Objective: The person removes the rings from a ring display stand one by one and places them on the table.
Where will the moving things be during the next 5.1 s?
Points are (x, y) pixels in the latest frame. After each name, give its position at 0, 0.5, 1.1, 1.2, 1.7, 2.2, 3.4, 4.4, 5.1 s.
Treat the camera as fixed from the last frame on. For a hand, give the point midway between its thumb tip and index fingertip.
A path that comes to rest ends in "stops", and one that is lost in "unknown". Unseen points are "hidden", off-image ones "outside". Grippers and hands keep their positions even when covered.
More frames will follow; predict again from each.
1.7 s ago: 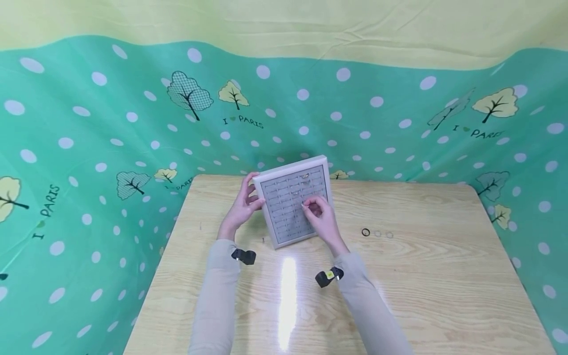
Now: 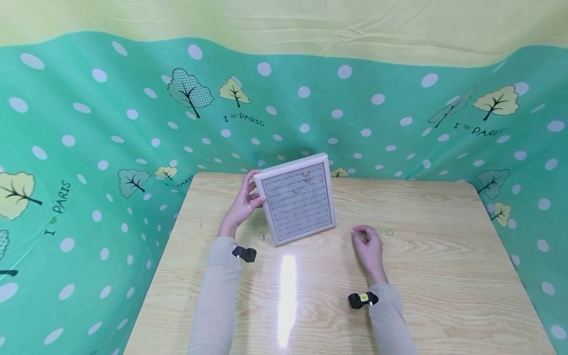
shiny silver ring: (352, 232) (364, 238) (365, 238) (366, 238) hidden hidden (367, 238) stops
right hand: (352, 233) (365, 240) (366, 243) (366, 243) (364, 240) (354, 234) (316, 207) (298, 195) (293, 193)

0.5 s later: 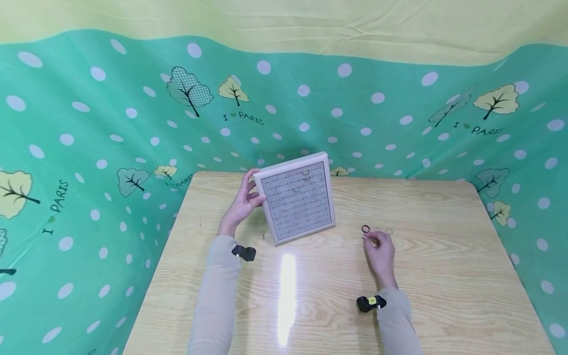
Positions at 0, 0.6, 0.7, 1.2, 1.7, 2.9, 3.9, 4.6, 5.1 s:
right hand: (365, 239) (366, 243) (366, 242) (364, 239) (353, 234) (316, 206) (297, 194) stops

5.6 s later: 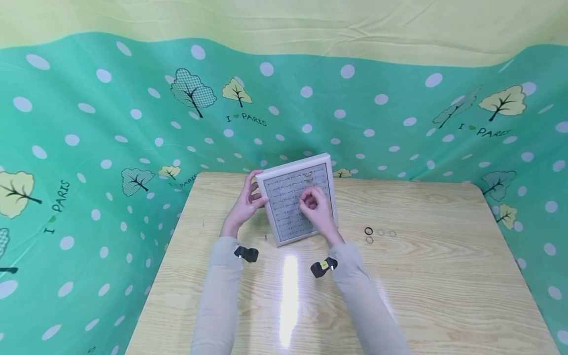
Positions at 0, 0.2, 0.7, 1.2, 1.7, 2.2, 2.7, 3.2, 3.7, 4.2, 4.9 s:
thin silver ring: (300, 200) (302, 200) (312, 202) (325, 204) (334, 209) (343, 215) (350, 220) (361, 229) (373, 237) (379, 241) (380, 242)
right hand: (298, 202) (300, 203) (310, 205) (324, 205) (333, 209) (342, 216) (350, 223) (361, 231) (374, 239) (379, 244) (381, 246)

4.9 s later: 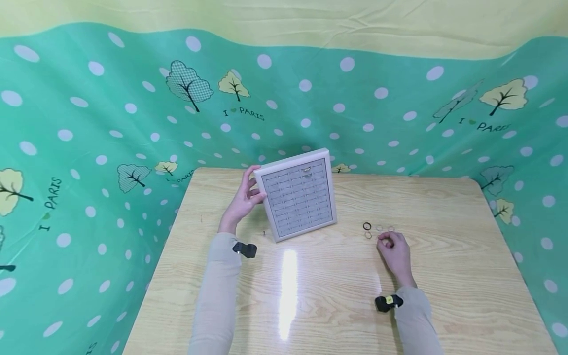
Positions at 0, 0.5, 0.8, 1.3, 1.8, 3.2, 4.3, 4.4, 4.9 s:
right hand: (380, 242) (380, 241) (379, 239) (363, 225) (346, 206) (308, 172) (304, 176) stops

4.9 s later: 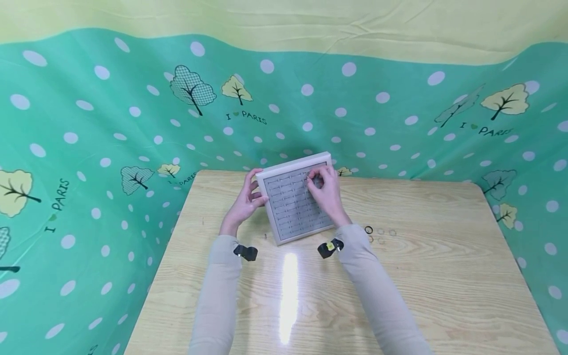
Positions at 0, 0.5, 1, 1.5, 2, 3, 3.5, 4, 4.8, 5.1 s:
gold ring: (308, 177) (310, 181) (321, 191) (328, 203) (340, 214) (369, 234) (388, 240) (393, 242) stops
right hand: (307, 180) (309, 183) (320, 193) (327, 207) (338, 216) (369, 236) (388, 243) (393, 246) stops

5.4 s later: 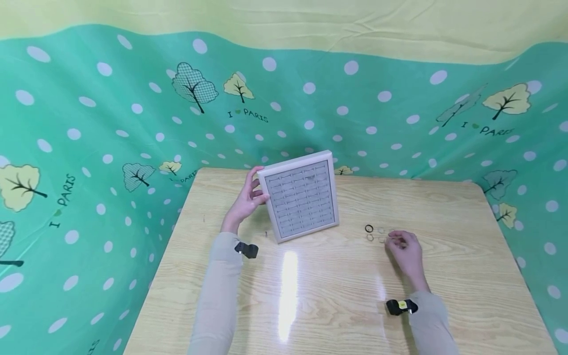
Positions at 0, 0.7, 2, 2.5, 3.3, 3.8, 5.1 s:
dark patterned ring: (311, 177) (311, 177) (311, 177) (311, 177) (311, 179) (311, 181) (323, 193)
right hand: (388, 239) (359, 220) (327, 185) (313, 180) (308, 181) (309, 183) (322, 194)

